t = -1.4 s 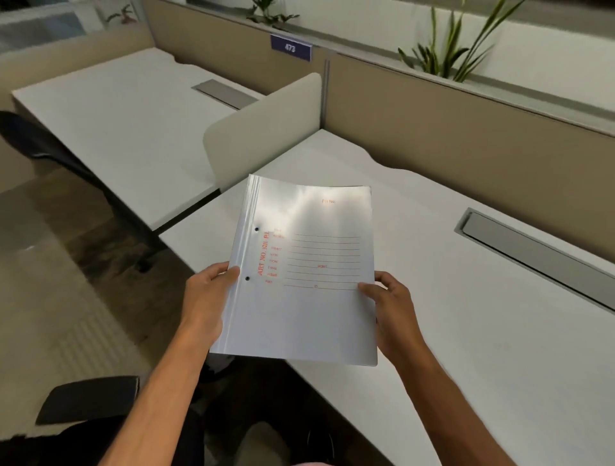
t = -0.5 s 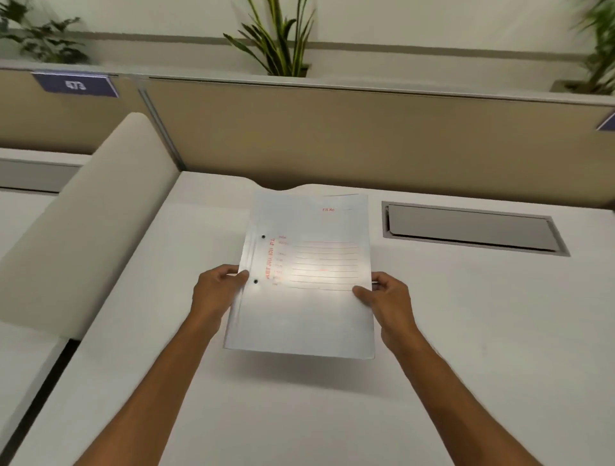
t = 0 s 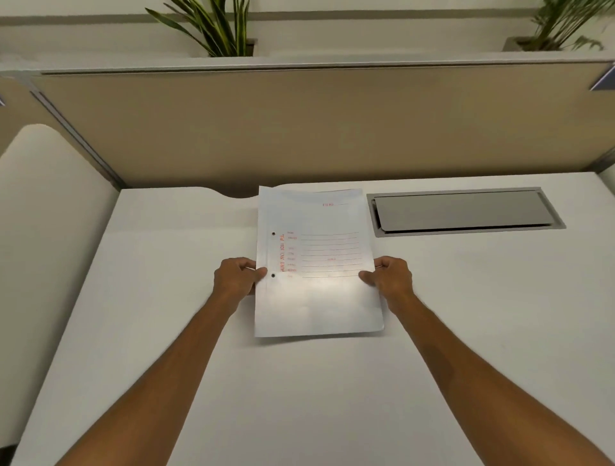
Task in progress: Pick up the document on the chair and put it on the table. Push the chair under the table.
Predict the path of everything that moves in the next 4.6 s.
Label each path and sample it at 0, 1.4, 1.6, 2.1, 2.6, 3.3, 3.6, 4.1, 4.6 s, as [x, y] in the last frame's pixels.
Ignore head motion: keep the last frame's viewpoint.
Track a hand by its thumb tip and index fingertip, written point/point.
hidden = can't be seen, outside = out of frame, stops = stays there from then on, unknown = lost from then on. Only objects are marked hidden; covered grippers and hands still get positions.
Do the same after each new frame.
pale blue document folder: [316, 258] [312, 240] stops
left hand: [265, 271]/[260, 270] [276, 305]/[264, 291] [268, 345]/[270, 336] outside outside unknown
right hand: [360, 276]/[368, 273] [371, 284]/[380, 264] [379, 332]/[383, 303] outside/[378, 463] outside unknown

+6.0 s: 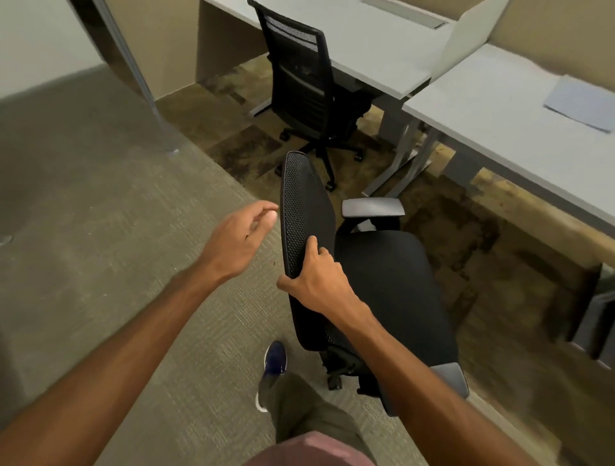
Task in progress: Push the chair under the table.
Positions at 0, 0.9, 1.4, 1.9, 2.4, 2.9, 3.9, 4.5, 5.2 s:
black mesh-back office chair: [351, 279] [348, 276] [359, 288] [362, 290] [376, 292] [395, 292] [462, 304] [498, 302] [533, 290]
left hand: [273, 211]/[279, 206] [284, 235]/[309, 204] [288, 230]/[323, 214] [292, 228]/[309, 209] [313, 228]/[323, 208] [347, 238]/[349, 216] [489, 296]/[459, 260] [567, 298]/[522, 264] outside/[584, 249]
right hand: [276, 279]/[311, 237] [278, 275]/[306, 228] [285, 239]/[323, 246] [292, 234]/[316, 274] [315, 238]/[337, 277] [350, 250]/[375, 288] [495, 307]/[533, 329] [571, 307]/[600, 316] outside

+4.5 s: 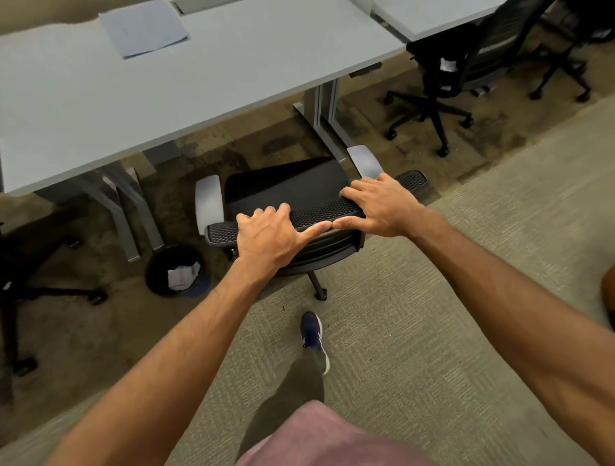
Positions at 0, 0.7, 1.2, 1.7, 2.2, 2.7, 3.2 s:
black mesh-back office chair: [300, 213] [292, 143] [295, 114] [302, 90] [292, 80] [277, 74] [275, 79]
left hand: [328, 224]/[282, 223] [328, 142]/[286, 159] [323, 107]/[283, 126] [312, 78]/[277, 101] [291, 64]/[257, 83] [270, 62]/[239, 74] [271, 61]/[241, 79]
right hand: [335, 220]/[345, 193] [335, 143]/[339, 126] [327, 111]/[331, 100] [318, 77]/[318, 72] [295, 63]/[301, 62] [277, 59]/[288, 62] [278, 57]/[288, 62]

